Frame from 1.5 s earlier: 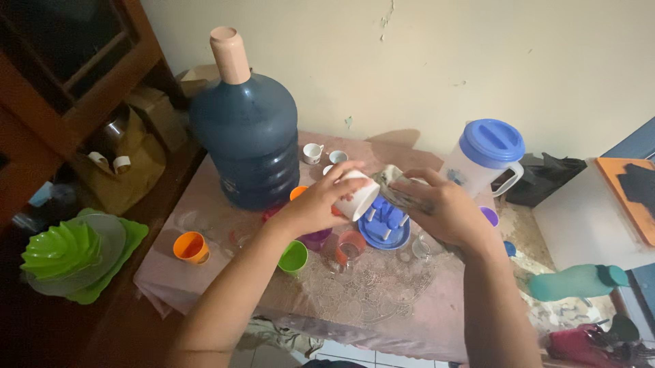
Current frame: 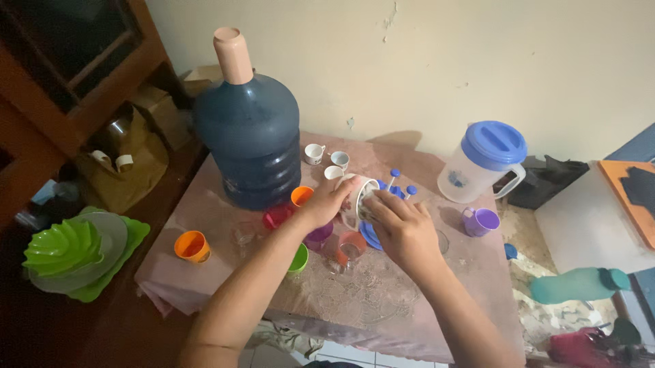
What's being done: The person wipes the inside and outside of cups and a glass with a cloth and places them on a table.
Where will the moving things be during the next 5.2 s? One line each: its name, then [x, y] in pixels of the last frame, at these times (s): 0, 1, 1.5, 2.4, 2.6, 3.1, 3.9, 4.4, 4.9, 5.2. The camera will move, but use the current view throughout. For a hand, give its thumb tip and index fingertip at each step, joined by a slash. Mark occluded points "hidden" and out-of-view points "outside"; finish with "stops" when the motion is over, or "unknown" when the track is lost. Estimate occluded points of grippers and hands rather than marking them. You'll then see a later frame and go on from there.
white teacup with flower print: [358, 198] [354, 210] [351, 195] [357, 202] [358, 195] [328, 177] [352, 196] [357, 200] [358, 193] [346, 197]
grey checked cloth: [372, 208] [397, 240] [376, 236] [395, 239] [381, 247] [373, 231] [385, 199] [390, 200] [394, 206] [379, 213]
left hand: [357, 181]/[363, 186] [357, 193]/[364, 199] [353, 182]/[350, 188] [363, 197]/[359, 191] [363, 194]/[359, 181] [335, 186]/[321, 164] [351, 196]/[350, 177] [346, 197]/[357, 183] [335, 197]/[357, 177] [328, 188]/[355, 179]
right hand: [375, 222]/[368, 202] [379, 234]/[369, 216] [367, 223]/[362, 202] [379, 228]/[370, 208] [375, 220]/[366, 204] [381, 226]/[381, 204] [379, 208]/[393, 182] [382, 205]/[397, 180] [390, 210]/[399, 189] [380, 218]/[393, 195]

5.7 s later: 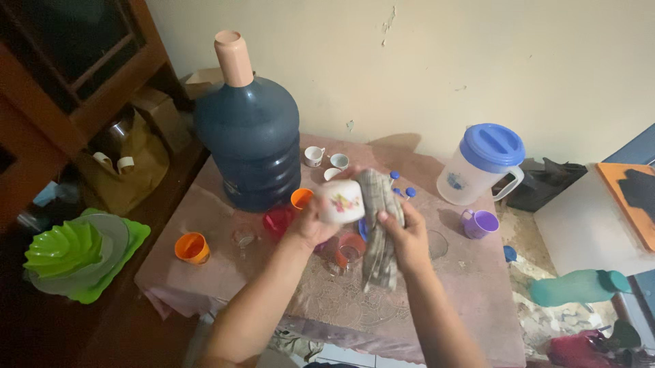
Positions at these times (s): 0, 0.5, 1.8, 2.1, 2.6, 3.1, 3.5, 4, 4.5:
white teacup with flower print: [341, 201] [352, 211] [346, 180] [353, 193] [351, 190] [354, 187] [356, 186] [366, 184] [357, 188]
grey checked cloth: [379, 222] [385, 214] [381, 218] [360, 219] [369, 212] [371, 212] [374, 212] [387, 209] [377, 211]
left hand: [323, 196]/[356, 165] [360, 238]/[348, 153] [326, 167]/[342, 168] [343, 179]/[352, 181] [347, 182]/[349, 178] [355, 180]/[351, 173] [357, 183]/[350, 170] [355, 186]/[345, 156] [363, 187]/[342, 160]
right hand: [381, 216]/[383, 194] [381, 223]/[383, 194] [383, 238]/[378, 210] [365, 230]/[360, 206] [372, 223]/[375, 197] [371, 221]/[377, 197] [368, 222]/[373, 200] [377, 217]/[385, 195] [370, 220]/[377, 196]

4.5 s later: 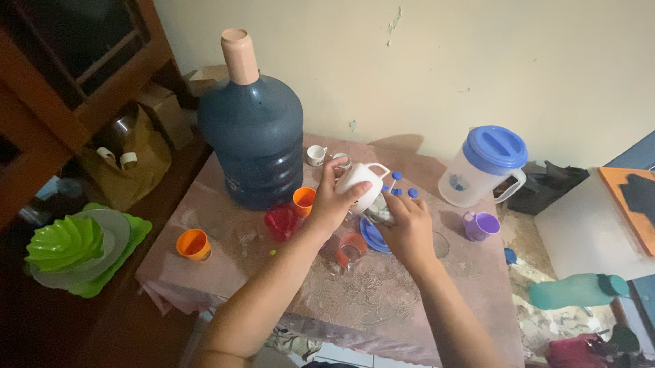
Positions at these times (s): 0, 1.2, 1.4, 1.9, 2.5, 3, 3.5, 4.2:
white teacup with flower print: [360, 187] [354, 187] [348, 195] [331, 184] [341, 188] [380, 186] [421, 177] [416, 184]
grey checked cloth: [380, 211] [365, 229] [360, 231] [381, 232] [370, 221] [406, 217] [443, 205] [441, 198]
left hand: [367, 186]/[345, 159] [359, 190]/[348, 175] [360, 201]/[331, 172] [331, 187]/[331, 175] [350, 196]/[337, 178] [390, 193]/[368, 176] [427, 185]/[395, 172] [420, 184]/[389, 174]
right hand: [373, 220]/[380, 196] [359, 220]/[364, 207] [357, 228]/[368, 217] [376, 236]/[395, 211] [364, 233]/[383, 204] [399, 224]/[421, 195] [432, 213]/[456, 185] [430, 204]/[447, 175]

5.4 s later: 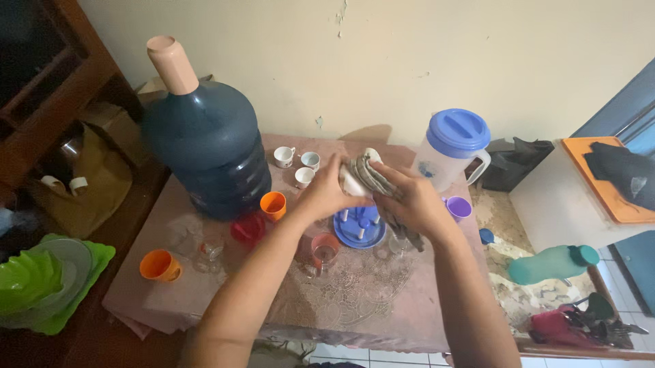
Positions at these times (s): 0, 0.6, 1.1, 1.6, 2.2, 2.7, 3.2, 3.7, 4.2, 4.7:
white teacup with flower print: [354, 181] [309, 153] hidden hidden hidden [277, 179] stops
grey checked cloth: [379, 186] [424, 243] [447, 264] [452, 260] [457, 248] [471, 263] [404, 269] [403, 268] [418, 229] [338, 199]
clear glass mug: [400, 241] [400, 241] [400, 241] [400, 241] [400, 241] [400, 241] [400, 241] [387, 247] [361, 223] [322, 184]
left hand: [369, 205]/[349, 165] [316, 152]/[293, 142] [291, 176]/[284, 167] [284, 175]/[283, 176] [291, 186]/[276, 167] [332, 208]/[320, 191] [371, 281]/[365, 264] [365, 262]/[360, 253] [352, 232]/[362, 212] [303, 184]/[322, 179]
right hand: [379, 200]/[375, 162] [421, 243]/[425, 216] [446, 276]/[452, 253] [447, 269]/[449, 248] [454, 258]/[464, 233] [471, 270]/[481, 252] [413, 279]/[402, 264] [414, 275]/[402, 259] [425, 234]/[414, 208] [351, 230]/[342, 199]

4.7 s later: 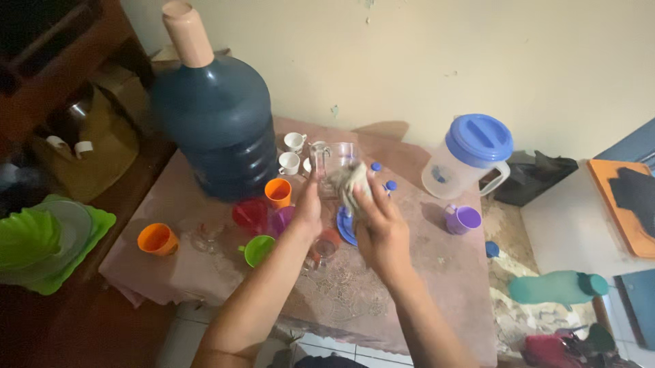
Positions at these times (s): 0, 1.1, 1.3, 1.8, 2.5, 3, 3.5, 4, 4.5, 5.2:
grey checked cloth: [353, 186] [344, 194] [327, 223] [324, 223] [351, 223] [375, 188] [355, 211] [323, 221] [273, 187] [272, 195]
clear glass mug: [336, 169] [321, 190] [310, 173] [312, 182] [330, 196] [342, 192] [323, 200] [297, 187] [259, 171] [253, 166]
left hand: [317, 166]/[337, 164] [300, 175]/[328, 179] [288, 167]/[312, 164] [287, 172]/[315, 177] [309, 187]/[321, 176] [324, 186]/[342, 181] [304, 194]/[317, 179] [271, 181]/[296, 174] [237, 167]/[252, 158] [229, 161]/[248, 151]
right hand: [361, 219]/[357, 187] [336, 212]/[349, 182] [325, 241]/[335, 216] [316, 245]/[329, 219] [346, 242]/[361, 220] [368, 204]/[383, 181] [352, 228]/[363, 204] [321, 238]/[328, 212] [276, 217]/[274, 184] [272, 223]/[274, 193]

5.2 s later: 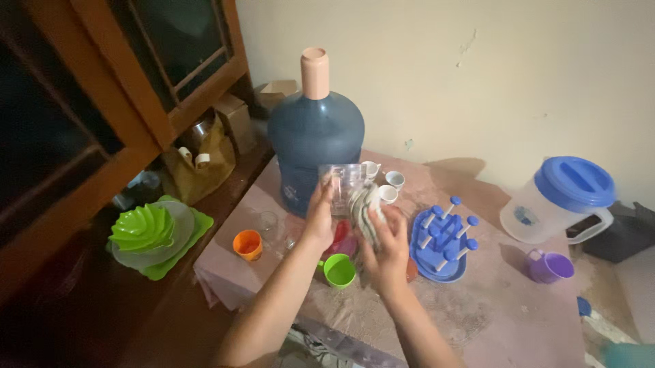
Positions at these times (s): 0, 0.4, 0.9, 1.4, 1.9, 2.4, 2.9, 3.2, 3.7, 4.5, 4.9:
grey checked cloth: [365, 213] [408, 199] [450, 241] [472, 262] [487, 216] [470, 232] [467, 211] [452, 245] [465, 231] [448, 223] [464, 224]
clear glass mug: [343, 188] [374, 200] [420, 212] [447, 229] [462, 198] [439, 208] [434, 229] [426, 216] [433, 215] [434, 196] [440, 203]
left hand: [331, 180]/[342, 174] [359, 194]/[372, 186] [406, 201]/[419, 201] [456, 258]/[468, 198] [420, 210]/[433, 209] [416, 201]/[423, 199] [418, 205]/[416, 215] [408, 197]/[406, 207] [419, 206]/[417, 201] [430, 189]/[419, 181] [434, 201]/[427, 198]
right hand: [361, 238]/[370, 210] [402, 218]/[415, 192] [443, 250]/[460, 230] [475, 234]/[464, 221] [479, 217]/[497, 202] [459, 243]/[474, 217] [465, 232]/[475, 212] [445, 256]/[459, 235] [450, 242]/[479, 214] [439, 241]/[457, 215] [466, 216]/[469, 203]

